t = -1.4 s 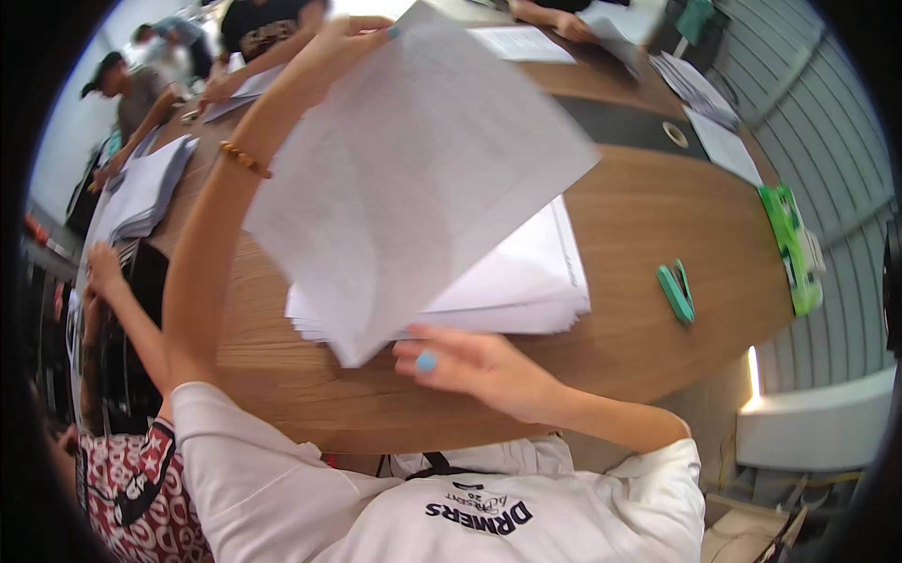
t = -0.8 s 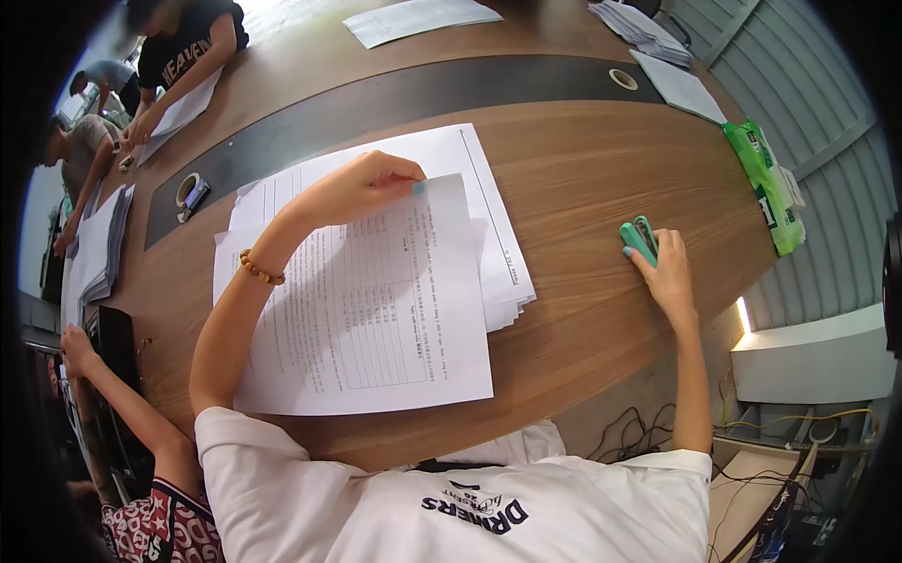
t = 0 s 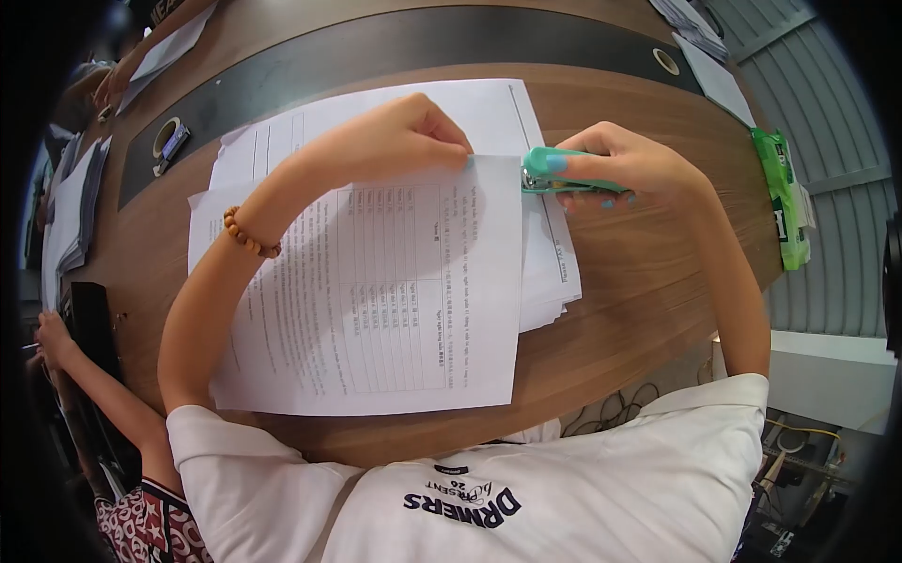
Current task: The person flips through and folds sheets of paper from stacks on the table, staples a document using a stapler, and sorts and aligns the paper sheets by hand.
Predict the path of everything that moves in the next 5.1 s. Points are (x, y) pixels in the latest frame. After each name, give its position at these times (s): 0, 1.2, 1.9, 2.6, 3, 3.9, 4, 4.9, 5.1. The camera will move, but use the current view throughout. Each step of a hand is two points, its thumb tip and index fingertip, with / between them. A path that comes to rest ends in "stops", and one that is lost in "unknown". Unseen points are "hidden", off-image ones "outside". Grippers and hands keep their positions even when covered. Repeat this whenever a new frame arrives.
stapled printed document: (369, 281) (364, 289) (368, 290) (371, 282) (382, 276) (620, 172) (640, 154) (422, 20) (410, 35)
mint green stapler: (567, 170) (539, 176) (546, 185) (557, 179) (630, 181) hidden hidden (628, 191) (628, 191)
left hand: (450, 162)/(452, 168) (452, 167)/(454, 165) (476, 180)/(478, 171) (458, 180)/(453, 162) (445, 149)/(442, 143) (508, 43)/(509, 36) (533, 82)/(522, 43) (328, 4)/(332, 5) (320, 28)/(317, 33)
right hand: (547, 167)/(560, 197) (518, 181)/(535, 194) (523, 207)/(552, 194) (540, 187)/(557, 192) (616, 193)/(631, 169) (709, 188)/(698, 163) (728, 181)/(720, 159) (603, 51)/(601, 52) (548, 42)/(553, 36)

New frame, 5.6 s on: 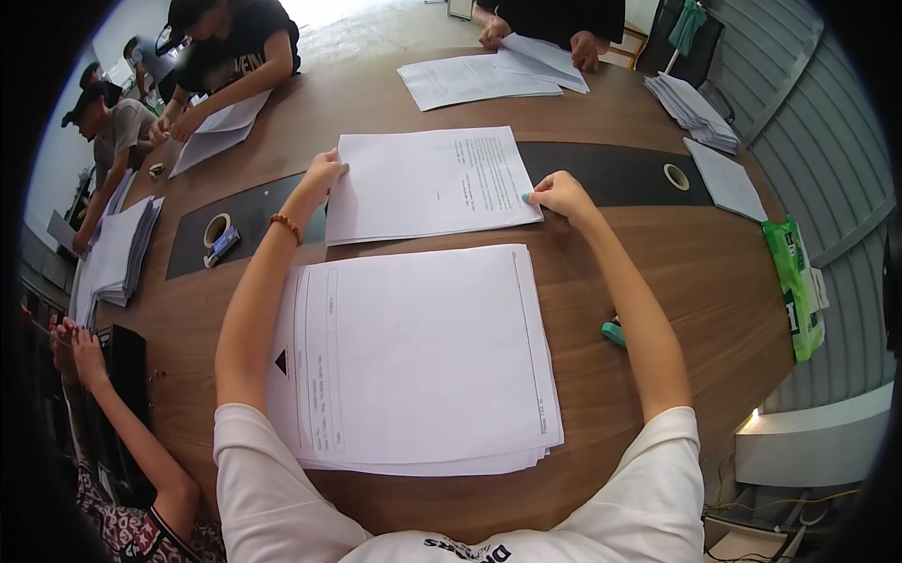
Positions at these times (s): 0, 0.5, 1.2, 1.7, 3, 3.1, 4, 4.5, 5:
sheet with black triangle logo: (416, 358) (416, 358) (451, 336) (635, 258) (711, 352) (696, 335) (732, 299) (685, 299) (685, 299)
thick sheaf of printed pages: (423, 466) (423, 466) (423, 466) (423, 466) (423, 466) (423, 466) (423, 466) (414, 353) (417, 360)
left hand: (348, 164)/(345, 148) (308, 169)/(299, 165) (274, 398)/(251, 347) (357, 473)/(345, 402) (344, 466)/(341, 394) (344, 466)/(340, 394) (384, 488)/(373, 408) (399, 452)/(407, 428) (320, 421)/(329, 445)
right hand: (528, 200)/(536, 193) (569, 216)/(569, 208) (586, 340)/(586, 320) (722, 319)/(722, 312) (728, 404)/(729, 404) (713, 410)/(715, 409) (737, 370)/(740, 367) (715, 388)/(716, 382) (537, 461)/(535, 443)

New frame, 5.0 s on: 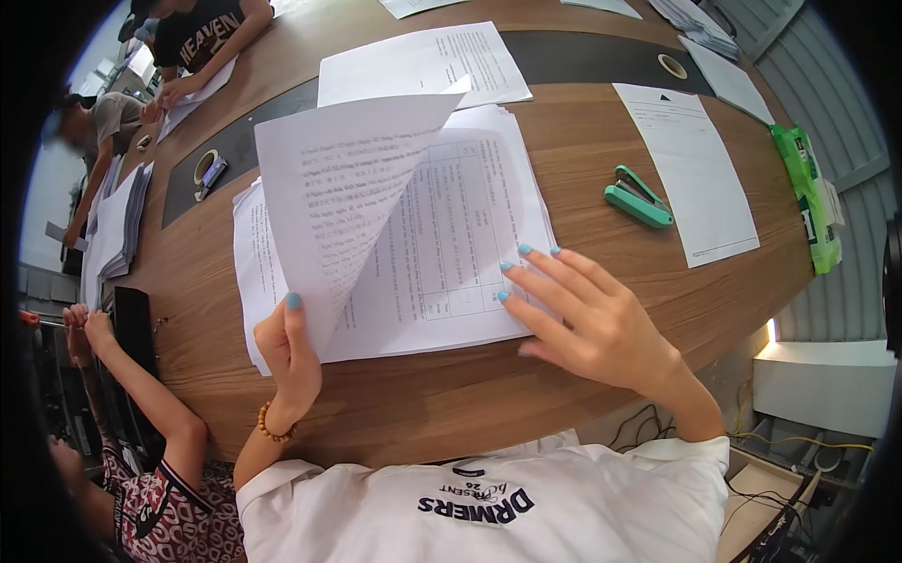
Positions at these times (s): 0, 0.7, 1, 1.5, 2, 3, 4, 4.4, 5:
thick sheaf of printed pages: (402, 239) (387, 239) (387, 239) (387, 238) (375, 240) (358, 255) (292, 138) (308, 129) (324, 156)
left hand: (287, 297)/(304, 332) (322, 268)/(318, 222) (201, 209)/(237, 189) (233, 220)/(263, 205) (223, 240)/(247, 227) (244, 276)/(251, 244) (186, 252)/(182, 226) (222, 256)/(218, 233) (234, 275)/(211, 244)
right hand: (536, 332)/(529, 304) (553, 305)/(558, 288) (594, 149)/(568, 149) (509, 181)/(517, 158) (555, 156)/(553, 152) (471, 192)/(472, 172) (434, 134)/(453, 91) (458, 158)/(474, 127) (484, 193)/(484, 156)

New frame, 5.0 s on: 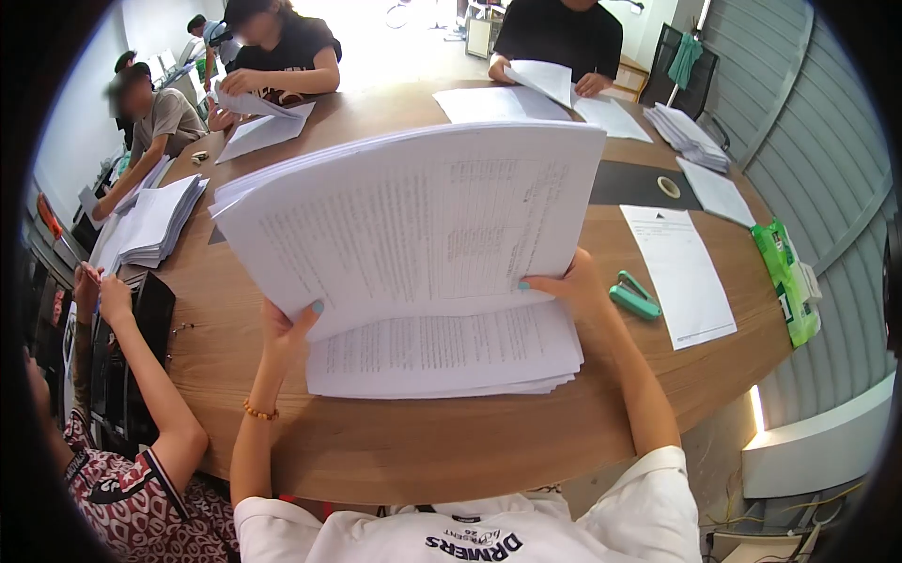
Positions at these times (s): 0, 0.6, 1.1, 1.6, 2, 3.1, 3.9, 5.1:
thick sheaf of printed pages: (416, 228) (415, 213) (422, 225) (415, 238) (417, 243) (409, 225) (403, 213) (422, 228)
left hand: (310, 300)/(292, 267) (303, 302)/(268, 266) (302, 291)/(287, 260) (298, 300)/(291, 275) (302, 307)/(296, 283) (271, 287)/(244, 258) (302, 282)/(309, 269) (284, 262)/(265, 236)
right hand: (527, 280)/(530, 254) (524, 275)/(528, 242) (535, 262)/(535, 231) (528, 252)/(530, 228) (525, 268)/(529, 248) (518, 225)/(525, 212) (528, 246)/(532, 234) (532, 252)/(537, 236)

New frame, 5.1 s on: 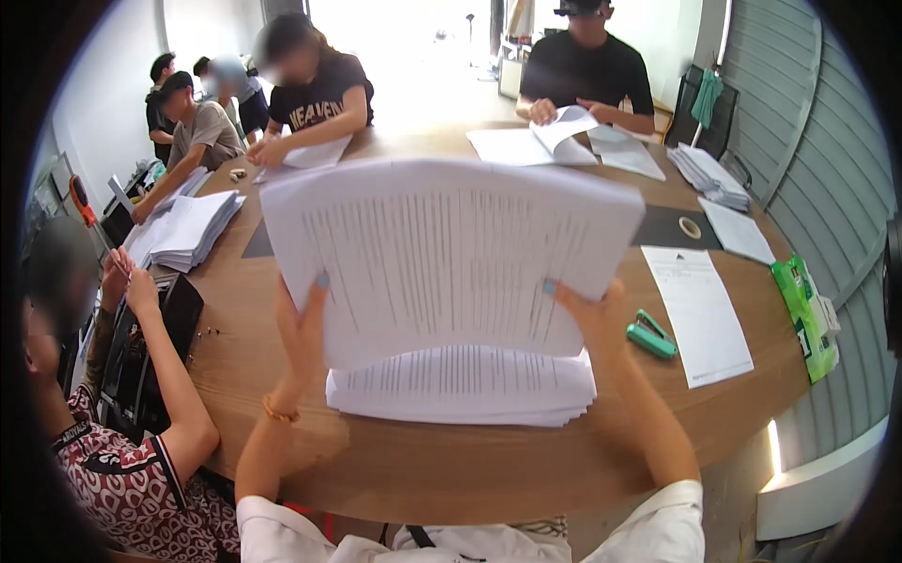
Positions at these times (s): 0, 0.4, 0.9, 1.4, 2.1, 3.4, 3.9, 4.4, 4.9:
thick sheaf of printed pages: (448, 260) (458, 322) (461, 331) (459, 346) (489, 363) (498, 366) (495, 363) (513, 350) (534, 344)
uneven stack of printed pages: (459, 383) (459, 383) (459, 383) (416, 428) hidden hidden hidden hidden hidden
left hand: (317, 280)/(301, 254) (369, 298)/(370, 295) (319, 279)/(337, 280) (353, 310)/(355, 290) (530, 255)/(539, 264) (323, 275)/(357, 267) (344, 286)/(358, 279) (552, 300)/(559, 279) (539, 307)/(562, 287)
right hand: (550, 286)/(556, 272) (538, 318)/(543, 316) (620, 290)/(613, 297) (585, 323)/(566, 323) (544, 462)/(529, 424) (618, 271)/(589, 252) (618, 273)/(591, 256) (567, 393)/(558, 354) (589, 355)/(597, 317)

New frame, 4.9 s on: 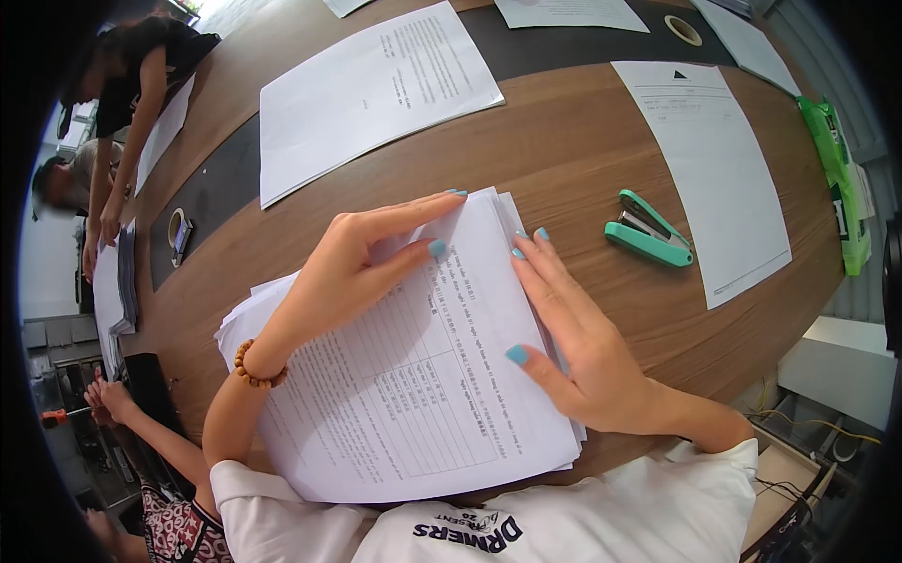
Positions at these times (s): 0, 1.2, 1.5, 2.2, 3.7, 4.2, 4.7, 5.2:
thick sheaf of printed pages: (409, 359) (406, 355) (395, 360) (362, 383) (262, 347) (294, 317) (359, 391) (379, 385)
left hand: (418, 257)/(453, 202) (425, 257)/(463, 203) (431, 258)/(465, 204) (439, 280)/(451, 214) (191, 439)/(160, 414) (195, 387)/(174, 357) (241, 403)/(251, 376) (259, 416)/(229, 382)
right hand: (518, 350)/(528, 260) (506, 356)/(534, 243) (513, 337)/(530, 236) (491, 333)/(492, 241) (566, 312)/(634, 215) (542, 308)/(557, 246) (479, 371)/(494, 313) (549, 337)/(565, 292)

